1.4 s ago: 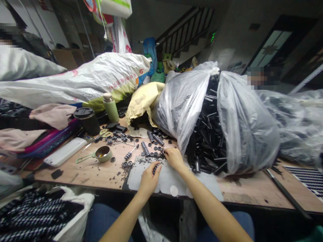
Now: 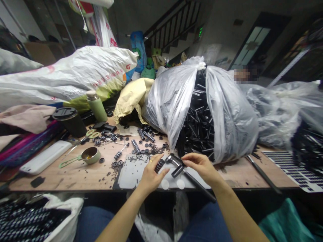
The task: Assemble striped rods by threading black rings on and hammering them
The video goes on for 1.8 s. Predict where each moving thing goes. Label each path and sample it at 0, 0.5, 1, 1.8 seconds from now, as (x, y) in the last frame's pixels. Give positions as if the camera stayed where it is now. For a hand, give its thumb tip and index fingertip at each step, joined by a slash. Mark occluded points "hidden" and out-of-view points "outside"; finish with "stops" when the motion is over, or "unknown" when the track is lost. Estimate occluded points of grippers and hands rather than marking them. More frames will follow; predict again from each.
striped rod with black rings: (159, 165) (152, 160) (154, 153) (154, 160)
short black plastic tube: (178, 171) (174, 177) hidden hidden
left hand: (167, 168)/(166, 159) (156, 160)/(156, 155) (160, 153)/(160, 155) (164, 166)/(160, 163)
right hand: (183, 162)/(180, 161) (174, 170)/(167, 164) (183, 155)/(185, 142) (159, 168)/(161, 154)

